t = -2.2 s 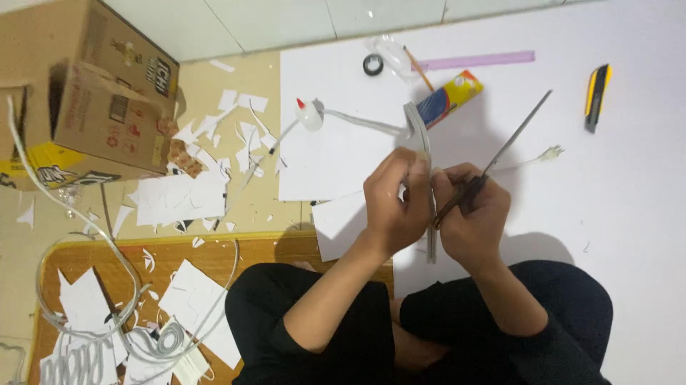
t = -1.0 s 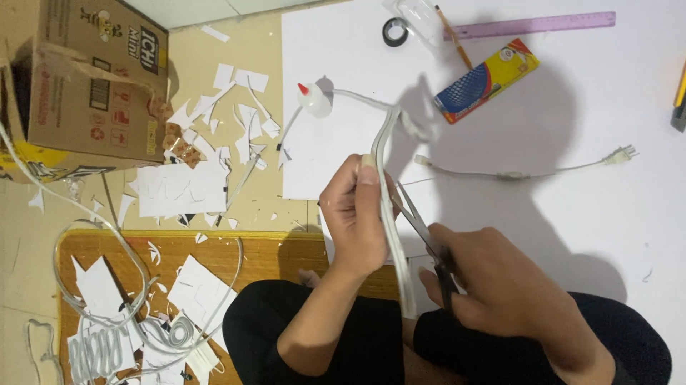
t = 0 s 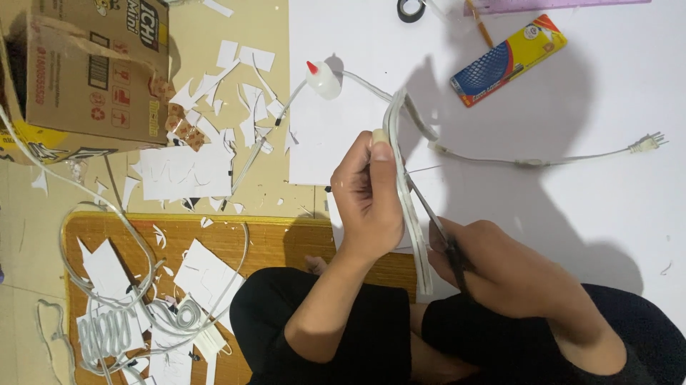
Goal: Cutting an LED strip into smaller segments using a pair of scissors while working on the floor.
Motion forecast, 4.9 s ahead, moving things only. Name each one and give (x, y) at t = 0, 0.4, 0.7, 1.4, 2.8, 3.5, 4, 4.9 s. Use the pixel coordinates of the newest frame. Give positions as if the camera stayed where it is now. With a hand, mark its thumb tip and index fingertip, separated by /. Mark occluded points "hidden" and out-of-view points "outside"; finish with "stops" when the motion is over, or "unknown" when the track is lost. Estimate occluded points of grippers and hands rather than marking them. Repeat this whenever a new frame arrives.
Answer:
black-handled scissors: (445, 237) (437, 244) (424, 254) (426, 229) (430, 251) (524, 188) (513, 205) (553, 183)
white LED strip: (398, 160) (396, 161) (395, 161) (406, 170) (407, 168) (448, 178) (444, 180) (425, 180)
left hand: (384, 148)/(397, 177) (380, 143)/(403, 162) (382, 155)/(396, 171) (387, 155)/(406, 182) (388, 150)/(413, 176) (441, 173)/(443, 190) (437, 170)/(441, 186) (412, 165)/(434, 187)
right hand: (437, 266)/(442, 273) (422, 284)/(410, 291) (399, 283)/(402, 280) (401, 254)/(416, 254) (406, 258)/(415, 277) (453, 203)/(459, 197) (454, 197)/(458, 196) (486, 184)/(478, 188)

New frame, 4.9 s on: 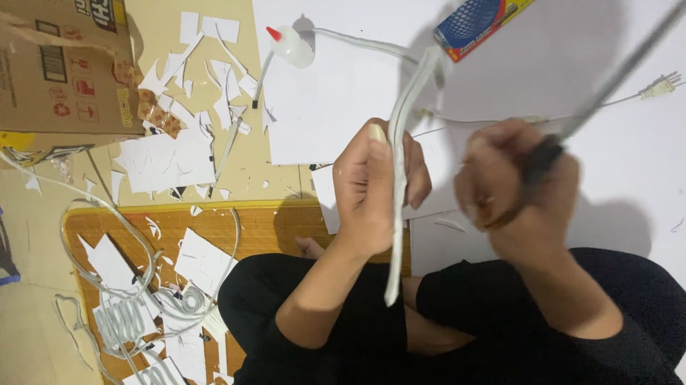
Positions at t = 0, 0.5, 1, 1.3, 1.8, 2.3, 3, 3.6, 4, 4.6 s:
black-handled scissors: (557, 143) (538, 117) (481, 143) (460, 183) (489, 174) (465, 189) (570, 125) (594, 93) (609, 89) (674, 120)
white LED strip: (398, 155) (442, 158) (435, 99) (394, 142) (396, 159) (384, 172) (469, 163) (468, 145) (468, 159) (458, 178)
left hand: (379, 140)/(410, 163) (410, 176)/(411, 205) (442, 205)/(401, 88) (388, 132)/(392, 129) (367, 140)/(368, 129) (367, 149)/(394, 157) (451, 162)/(460, 160) (452, 157)/(461, 158) (452, 169)/(454, 160) (410, 189)/(418, 186)
right hand: (477, 151)/(468, 156) (468, 141)/(483, 107) (469, 179)/(471, 179) (449, 208)/(479, 211) (478, 216)/(495, 204) (439, 244)/(440, 219) (484, 150)/(485, 147) (495, 123)/(501, 148) (510, 131)/(529, 165) (507, 160)/(497, 172)

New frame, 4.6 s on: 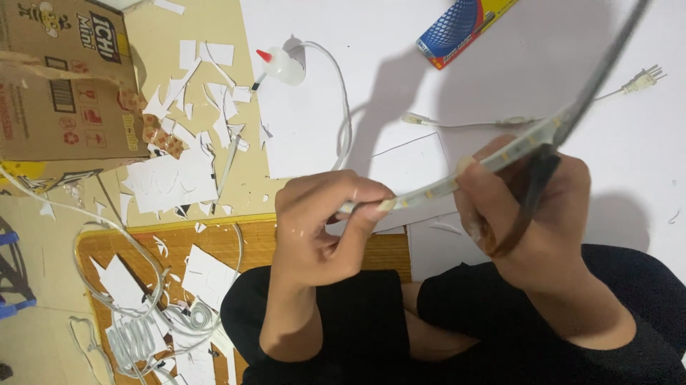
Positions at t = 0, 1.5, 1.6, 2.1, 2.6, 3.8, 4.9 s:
black-handled scissors: (554, 148) (559, 188) (598, 187) (563, 201) (506, 134) (469, 112) (528, 82)
white LED strip: (423, 195) (230, 245) (236, 237) (328, 176) (393, 192) (375, 203) (287, 212)
left hand: (382, 206)/(387, 204) outside outside (198, 173)/(191, 178) (250, 155)/(257, 161) (335, 169)/(335, 155) (235, 147)/(291, 206)
right hand: (465, 175)/(457, 187) (562, 204)/(576, 198) (598, 207)/(616, 207) (556, 208)/(588, 210) (499, 146)/(523, 128) (393, 205)/(383, 219) (520, 88)/(542, 101)

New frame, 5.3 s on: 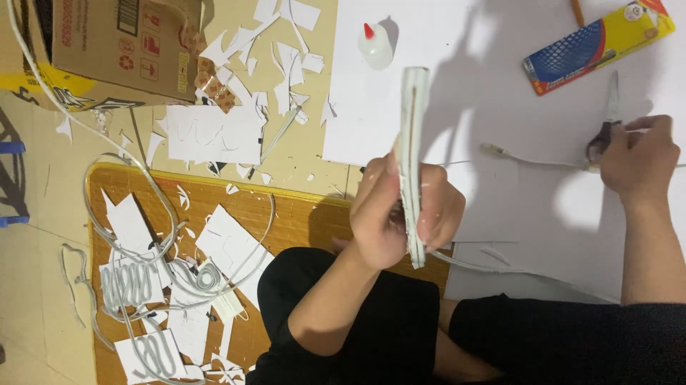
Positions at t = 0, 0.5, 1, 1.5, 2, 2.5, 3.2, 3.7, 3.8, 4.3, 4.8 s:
black-handled scissors: (609, 126) (644, 116) (561, 211) (589, 190) (540, 208) (541, 205) (530, 169) (551, 183) (574, 178) (547, 183) (540, 176)
white LED strip: (413, 209) (425, 211) (465, 219) (463, 216) (456, 212) (466, 215) (473, 169) (505, 187) (518, 187) (513, 130) (513, 138)
left hand: (401, 163)/(420, 110) (428, 156)/(435, 200) (498, 190)/(471, 209) (496, 184)/(469, 212) (483, 180)/(471, 204) (492, 176)/(477, 210) (441, 138)/(459, 137) (467, 162)/(474, 192) (463, 172)/(477, 198) (448, 151)/(475, 133) (456, 154)/(494, 135)
right hand: (626, 133)/(639, 129) (631, 127)/(641, 122) (540, 206)/(564, 209) (569, 183)/(595, 193) (526, 206)/(539, 214) (537, 205)/(544, 211) (532, 178)/(522, 182) (543, 194)/(568, 183) (570, 190)/(590, 177) (538, 194)/(553, 185) (534, 189)/(532, 178)

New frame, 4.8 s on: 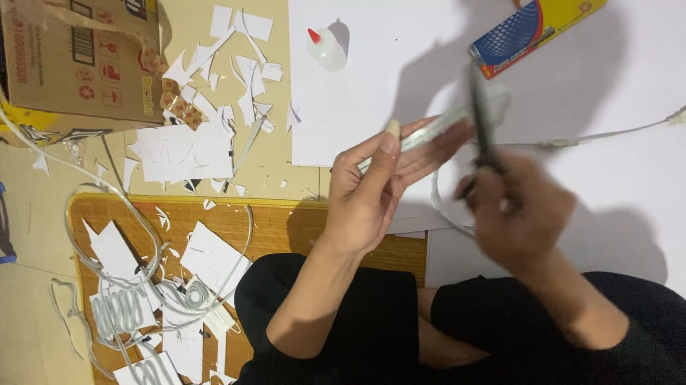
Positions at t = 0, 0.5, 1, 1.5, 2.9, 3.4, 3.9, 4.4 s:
black-handled scissors: (487, 155) (486, 148) (462, 158) (454, 162) (439, 163) (494, 121) (657, 83) outside
white LED strip: (450, 120) (442, 120) (447, 112) (455, 106) (459, 103) (452, 105) (525, 115) (536, 114)
left hand: (397, 143)/(433, 119) (388, 138)/(430, 116) (384, 140)/(425, 119) (382, 138)/(426, 117) (396, 133)/(431, 112) (389, 134)/(418, 118) (366, 134)/(393, 134) (397, 155)/(387, 156)
right hand: (486, 167)/(481, 157) (483, 160)/(478, 156) (468, 174)/(463, 170) (460, 175)/(459, 165) (436, 171)/(446, 182) (505, 129)/(486, 149) (639, 98)/(625, 105) (681, 88)/(642, 80)

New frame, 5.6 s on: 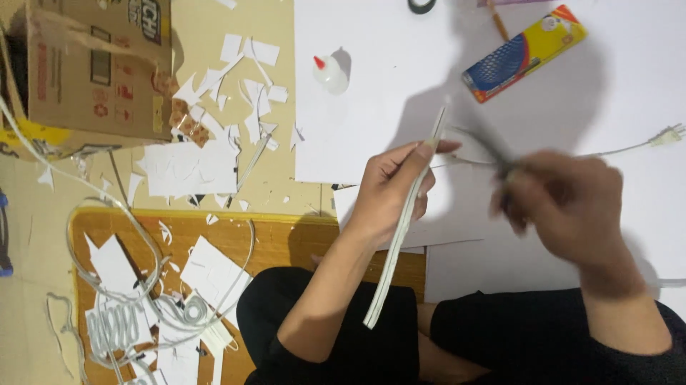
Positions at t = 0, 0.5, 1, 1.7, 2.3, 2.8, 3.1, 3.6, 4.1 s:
black-handled scissors: (506, 166) (435, 239) (426, 254) (410, 254) (400, 263) (387, 268) (388, 265) (404, 249) (408, 246)
white LED strip: (418, 182) (402, 186) (386, 186) (389, 173) (391, 169) (389, 164) (387, 165) (387, 165) (386, 171)
left hand: (426, 148)/(455, 145) (411, 144)/(448, 136) (396, 146)/(412, 151) (392, 143)/(409, 151) (401, 141)/(419, 143) (396, 138)/(409, 143) (396, 137)/(409, 142) (394, 137)/(412, 144) (396, 140)/(423, 145)
right hand: (510, 184)/(502, 184) (442, 257)/(435, 251) (432, 274)/(432, 269) (418, 260)/(411, 252) (402, 277)/(419, 274) (392, 285)/(409, 283) (391, 281)/(407, 276) (397, 265)/(426, 262) (410, 255)/(418, 249)

